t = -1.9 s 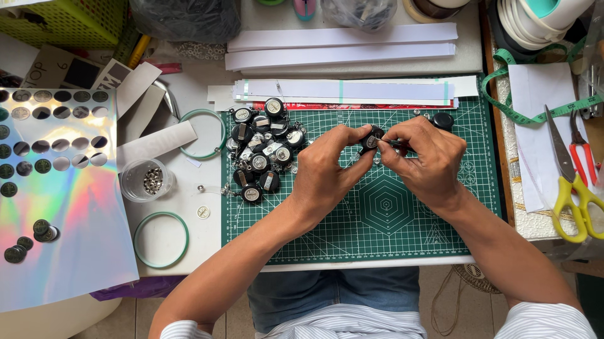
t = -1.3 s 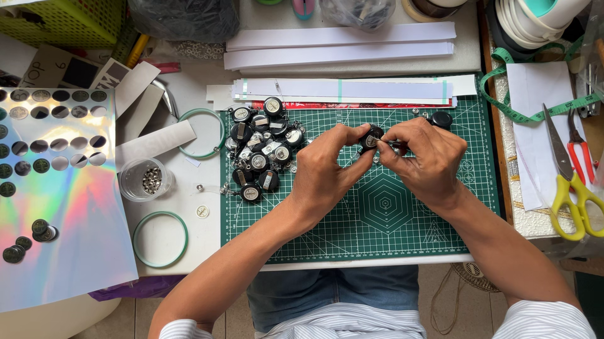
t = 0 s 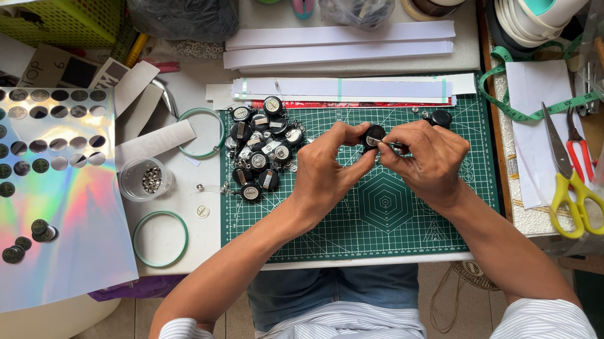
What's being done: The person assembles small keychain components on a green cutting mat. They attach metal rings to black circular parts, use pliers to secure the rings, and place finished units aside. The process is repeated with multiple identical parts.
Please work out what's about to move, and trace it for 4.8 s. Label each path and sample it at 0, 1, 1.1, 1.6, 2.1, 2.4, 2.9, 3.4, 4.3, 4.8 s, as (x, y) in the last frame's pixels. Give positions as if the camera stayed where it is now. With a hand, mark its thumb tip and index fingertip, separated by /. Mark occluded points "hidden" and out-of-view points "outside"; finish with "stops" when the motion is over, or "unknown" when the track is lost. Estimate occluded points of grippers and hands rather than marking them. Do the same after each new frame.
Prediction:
black round badge reel: (374, 136) (381, 135) (380, 133) (361, 142) (356, 141) (351, 140) (349, 139) (352, 140) (380, 144) (380, 144)
red and metal thread snips: (399, 147) (410, 150) (411, 149) (429, 146) (428, 140) (427, 142) (428, 139) (429, 137) (408, 138) (452, 105)
small round silver sticker: (371, 141) (381, 142) (383, 140) (399, 132) (399, 128) (398, 130) (398, 128) (400, 127) (377, 136) (300, 179)
left hand: (374, 150)/(365, 126) (380, 150)/(370, 128) (379, 148)/(370, 125) (365, 162)/(356, 135) (363, 156)/(358, 128) (355, 151)/(366, 124) (358, 143)/(368, 134) (342, 124)/(369, 125) (373, 139)/(369, 133) (395, 142)/(390, 130)
right hand: (373, 148)/(391, 141) (382, 152)/(399, 144) (387, 153)/(403, 144) (399, 140)/(417, 141) (402, 135)/(418, 132) (404, 133)/(419, 134) (405, 133)/(419, 132) (405, 132)/(420, 131) (387, 142)/(392, 129) (440, 102)/(439, 98)

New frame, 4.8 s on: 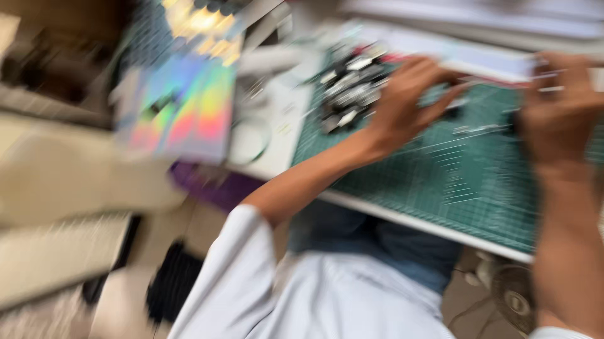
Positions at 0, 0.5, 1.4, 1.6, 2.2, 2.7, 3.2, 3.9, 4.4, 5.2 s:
black round badge reel: (453, 109) (453, 109) (453, 109) (453, 109) (453, 109) (453, 109) (432, 110) (469, 95) (475, 96) (474, 104)
red and metal thread snips: (549, 80) (542, 79) (529, 77) (529, 77) (535, 87) (590, 80) outside (501, 117) (504, 117) (495, 120)
small round silver sticker: (360, 111) (284, 129) hidden hidden hidden hidden hidden hidden hidden hidden
left hand: (465, 92)/(465, 79) (283, 131)/(277, 130) (285, 130)/(277, 132) (286, 132)/(278, 133) (285, 136)/(279, 134) (403, 131)/(400, 128) (457, 119)/(455, 104) (451, 72)/(476, 72) (459, 84)/(483, 73) (457, 93)/(472, 85)

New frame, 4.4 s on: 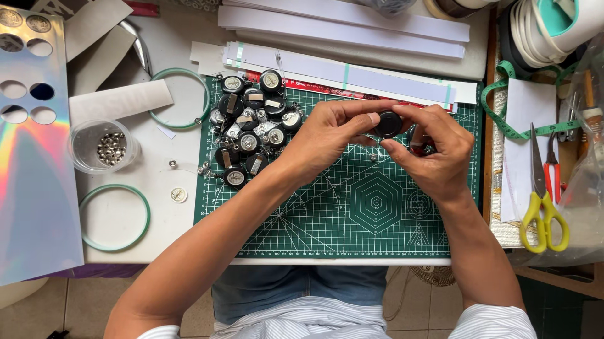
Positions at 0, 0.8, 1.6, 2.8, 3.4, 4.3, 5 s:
red and metal thread snips: (421, 147) (414, 149) (409, 152) stops
left hand: (377, 117)/(394, 104) (376, 126)/(386, 116) (376, 127)/(384, 120) (374, 120)/(388, 119) (376, 130)/(384, 123) (374, 126)/(385, 120) (379, 132)/(385, 122)

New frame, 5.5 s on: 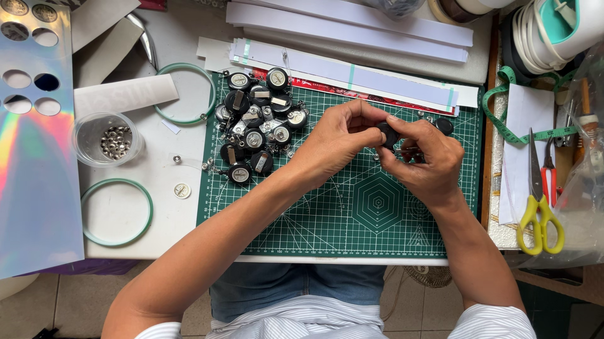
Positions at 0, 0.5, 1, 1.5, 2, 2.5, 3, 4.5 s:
black round badge reel: (387, 135) (388, 135) (388, 134) (388, 134) (388, 134) (392, 131) (396, 120) (397, 129)
red and metal thread snips: (411, 153) (411, 152) (411, 152) (410, 152) (411, 152) (415, 150) (418, 141) (420, 128)
left hand: (382, 135)/(388, 124) (383, 135)/(388, 125) (384, 134)/(388, 125) (384, 135)/(388, 125) (383, 134)/(387, 125) (388, 130)/(390, 123) (384, 125)/(394, 106) (385, 137)/(393, 124)
right hand: (377, 145)/(390, 122) (378, 145)/(391, 121) (378, 146)/(391, 121) (377, 147)/(390, 122) (377, 146)/(390, 121) (382, 142)/(395, 116) (392, 134)/(402, 109) (405, 129)/(405, 126)

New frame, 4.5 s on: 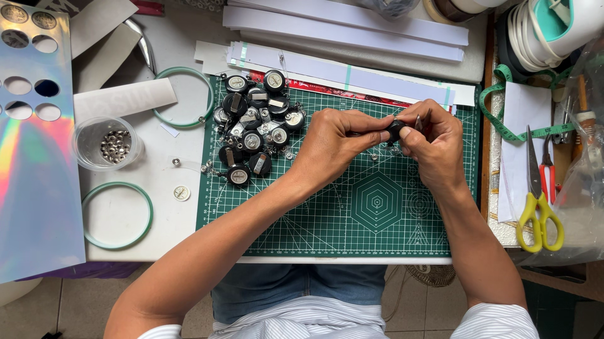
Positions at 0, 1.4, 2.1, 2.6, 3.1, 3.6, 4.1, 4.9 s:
left hand: (384, 137)/(392, 124) (385, 133)/(393, 121) (385, 137)/(395, 125) (383, 137)/(395, 125) (378, 121)/(390, 107) (381, 123)/(390, 112) (384, 131)/(391, 120) (385, 134)/(393, 123)
right hand: (404, 129)/(404, 126) (405, 128)/(404, 125) (404, 130)/(405, 128) (400, 131)/(404, 129) (402, 125)/(398, 124) (398, 127)/(396, 128) (397, 133)/(396, 133) (395, 135)/(397, 138)

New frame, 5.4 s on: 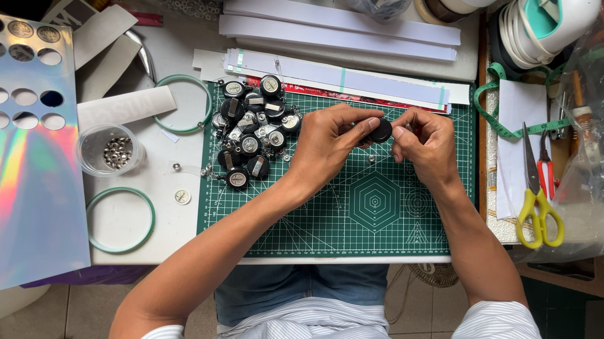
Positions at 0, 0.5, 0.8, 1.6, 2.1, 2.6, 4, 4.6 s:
black round badge reel: (380, 130) (366, 138) (361, 143) (387, 180) (393, 192) (395, 192) (395, 197) (393, 198)
red and metal thread snips: (412, 127) (501, 110) (549, 154) (445, 222) (438, 215) (432, 218) stops
left hand: (375, 122)/(382, 113) (362, 129)/(368, 117) (357, 135)/(362, 124) (382, 171)/(388, 164) (388, 182)/(394, 176) (389, 187)/(395, 177) (386, 203)/(394, 187) (384, 202)/(393, 188)
right hand: (395, 128)/(391, 134) (534, 89)/(512, 96) (566, 150)/(561, 136) (445, 227)/(435, 209) (437, 218)/(433, 192) (429, 217)/(424, 208) (424, 214)/(418, 212) (425, 214)/(416, 209)

